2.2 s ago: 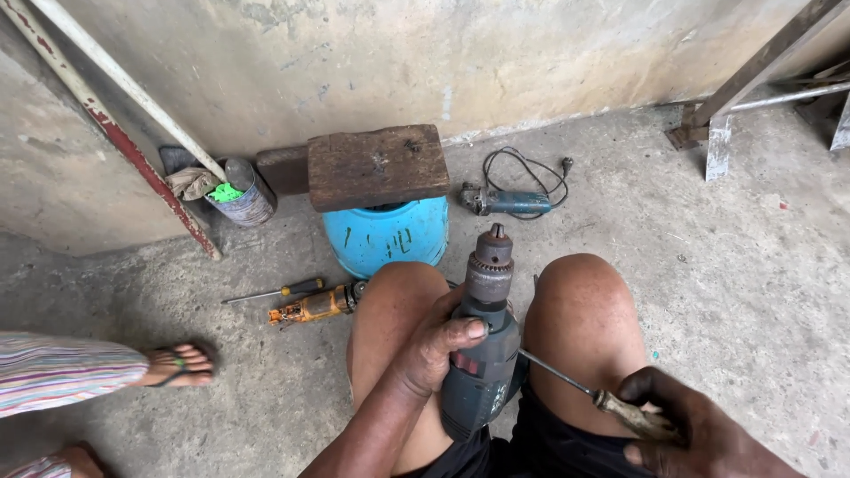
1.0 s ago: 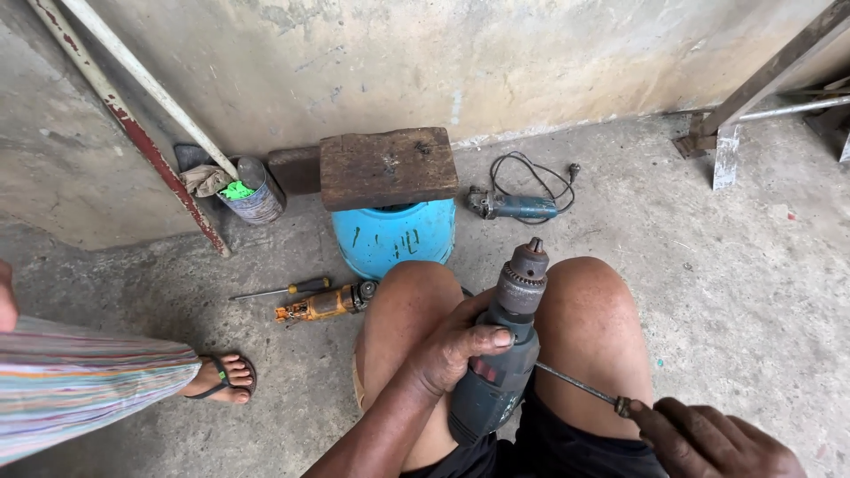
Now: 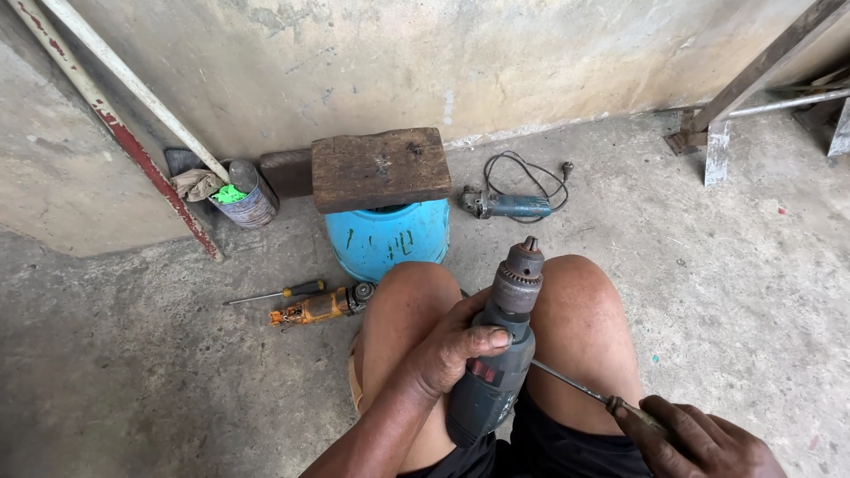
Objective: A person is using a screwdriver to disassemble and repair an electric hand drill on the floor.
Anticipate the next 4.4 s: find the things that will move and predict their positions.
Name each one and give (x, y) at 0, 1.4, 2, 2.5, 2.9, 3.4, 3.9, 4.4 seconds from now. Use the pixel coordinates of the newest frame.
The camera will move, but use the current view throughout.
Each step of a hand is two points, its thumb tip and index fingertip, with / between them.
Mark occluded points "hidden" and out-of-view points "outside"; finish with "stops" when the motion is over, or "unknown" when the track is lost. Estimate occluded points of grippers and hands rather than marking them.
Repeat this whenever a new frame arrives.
right hand: (646, 443)/(621, 411) (643, 417)/(613, 411) (649, 438)/(635, 406) (637, 432)/(623, 416) (637, 438)/(616, 415) (630, 440)/(623, 409) (634, 414)/(612, 402) (641, 431)/(619, 399)

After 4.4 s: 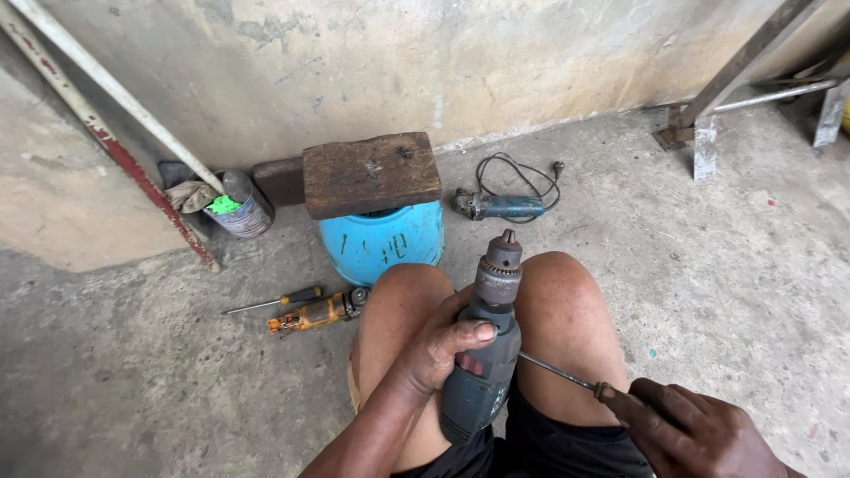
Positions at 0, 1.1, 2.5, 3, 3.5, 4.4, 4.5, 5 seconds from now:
dark blue-grey electric hand drill: (483, 353) (472, 356) (469, 350) (468, 352) (464, 353) (466, 351) stops
screwdriver with worn cream handle: (603, 392) (592, 394) stops
left hand: (483, 329)/(510, 305) (466, 337)/(496, 303) (457, 324)/(487, 301) (460, 333)/(490, 303) (453, 331)/(485, 302) (457, 325)/(486, 303) (457, 329)/(484, 302) (464, 333)/(492, 298)
right hand: (635, 424)/(613, 393) (619, 429)/(602, 396) (633, 432)/(612, 391) (633, 427)/(598, 389) (638, 441)/(619, 395) (638, 436)/(608, 389) (637, 438)/(623, 408) (619, 410)/(599, 394)

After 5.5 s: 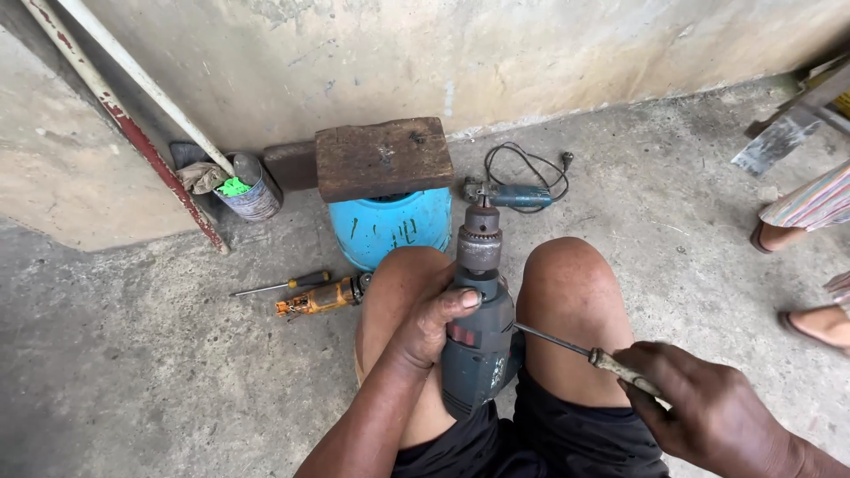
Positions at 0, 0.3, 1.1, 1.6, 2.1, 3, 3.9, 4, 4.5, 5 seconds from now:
dark blue-grey electric hand drill: (478, 327) (475, 325) (346, 197) (276, 221) (296, 205) (345, 165) (252, 152) (251, 152) (276, 150) (343, 159)
screwdriver with worn cream handle: (598, 357) (591, 361) (511, 181) (358, 129) (367, 135) (335, 81) stops
left hand: (469, 299)/(495, 279) (465, 298)/(492, 280) (287, 119)/(308, 121) (187, 168)/(209, 179) (221, 154)/(244, 164) (283, 133)/(306, 101) (198, 155)/(255, 110) (199, 155)/(258, 112) (223, 153)/(281, 111) (302, 168)/(325, 161)
right hand: (637, 395)/(623, 357) (617, 392)/(599, 364) (550, 212)/(535, 183) (391, 158)/(385, 144) (391, 169)/(388, 142) (405, 253)/(401, 196) (428, 153)/(423, 143) (428, 151)/(421, 142) (434, 128)/(430, 126) (404, 216)/(397, 207)

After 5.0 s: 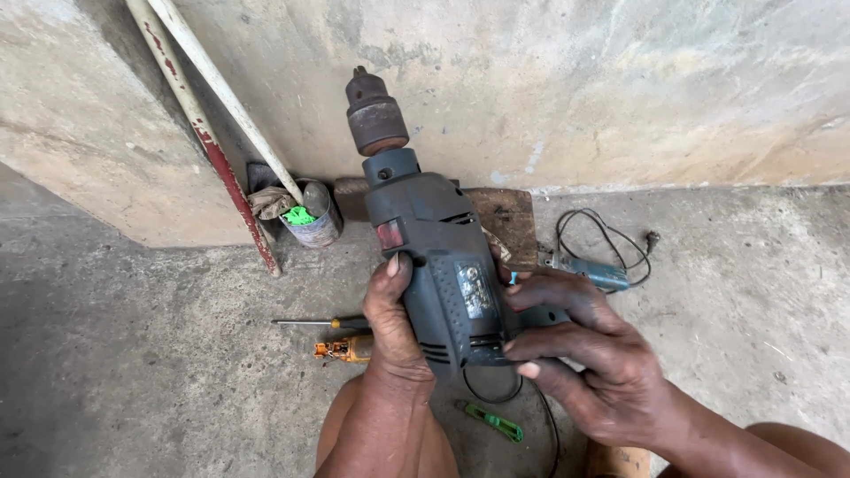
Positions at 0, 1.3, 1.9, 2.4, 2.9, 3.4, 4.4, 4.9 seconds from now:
dark blue-grey electric hand drill: (438, 259) (449, 268) (435, 268) (433, 267) (440, 269) (441, 268) (442, 266) (388, 276)
left hand: (392, 266)/(415, 254) (409, 269)/(492, 253) (395, 272)/(465, 234) (393, 275)/(454, 231) (400, 293)/(468, 245) (402, 285)/(467, 239) (405, 279)/(464, 239) (347, 268)/(399, 218)
right hand: (517, 371)/(511, 359) (497, 384)/(490, 374) (479, 396)/(471, 381) (474, 400)/(476, 393) (476, 404)/(485, 392) (477, 412)/(478, 391) (477, 387)/(480, 381) (557, 242)/(558, 242)

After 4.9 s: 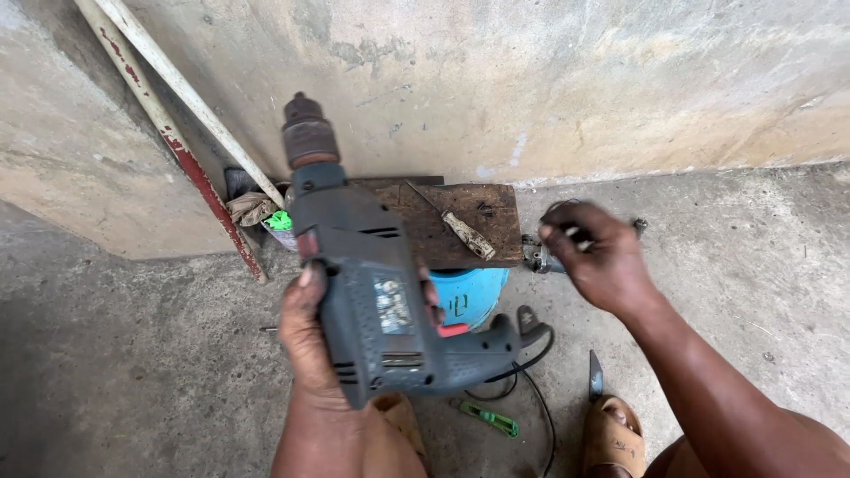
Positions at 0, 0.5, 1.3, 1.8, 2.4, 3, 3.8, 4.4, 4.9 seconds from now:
dark blue-grey electric hand drill: (364, 279) (350, 275) (434, 282) (426, 283) (434, 285) (437, 286) (432, 278) (432, 273) (429, 270)
screwdriver with worn cream handle: (452, 222) (457, 217) (595, 387) (572, 411) (586, 401) (611, 409) (610, 381) outside outside
left hand: (319, 273)/(374, 217) (298, 278)/(359, 216) (390, 274)/(470, 248) (381, 273)/(459, 245) (391, 277)/(466, 247) (397, 280)/(465, 247) (393, 270)/(458, 238) (394, 265)/(456, 231) (390, 261)/(450, 229)
right hand: (545, 232)/(546, 231) (491, 246)/(501, 223) (806, 365)/(762, 293) (783, 379)/(733, 307) (792, 344)/(748, 311) (753, 391)/(720, 365) (735, 355)/(750, 297) (724, 429)/(698, 319) (683, 411)/(705, 280)

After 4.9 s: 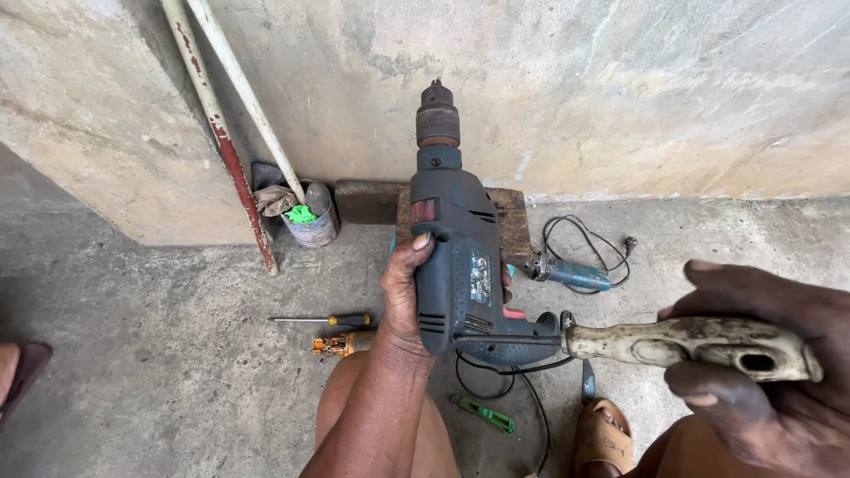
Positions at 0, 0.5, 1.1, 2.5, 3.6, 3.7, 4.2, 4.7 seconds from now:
dark blue-grey electric hand drill: (456, 255) (454, 258) (459, 256) (451, 256) (462, 258) (461, 256) (480, 258) (470, 258)
screwdriver with worn cream handle: (608, 343) (602, 337) (602, 338) (600, 342) (600, 350) (601, 353) (601, 360) (595, 371)
left hand: (424, 242)/(475, 221) (421, 245)/(472, 219) (423, 243)/(474, 221) (416, 240)/(467, 216) (430, 242)/(473, 223) (431, 241)/(478, 225) (456, 244)/(492, 233) (442, 243)/(486, 232)
right hand: (681, 377)/(702, 266) (678, 406)/(693, 286) (668, 374)/(677, 308) (692, 403)/(685, 311) (660, 430)/(684, 336) (659, 404)/(692, 358) (662, 408)/(655, 347) (631, 412)/(642, 385)

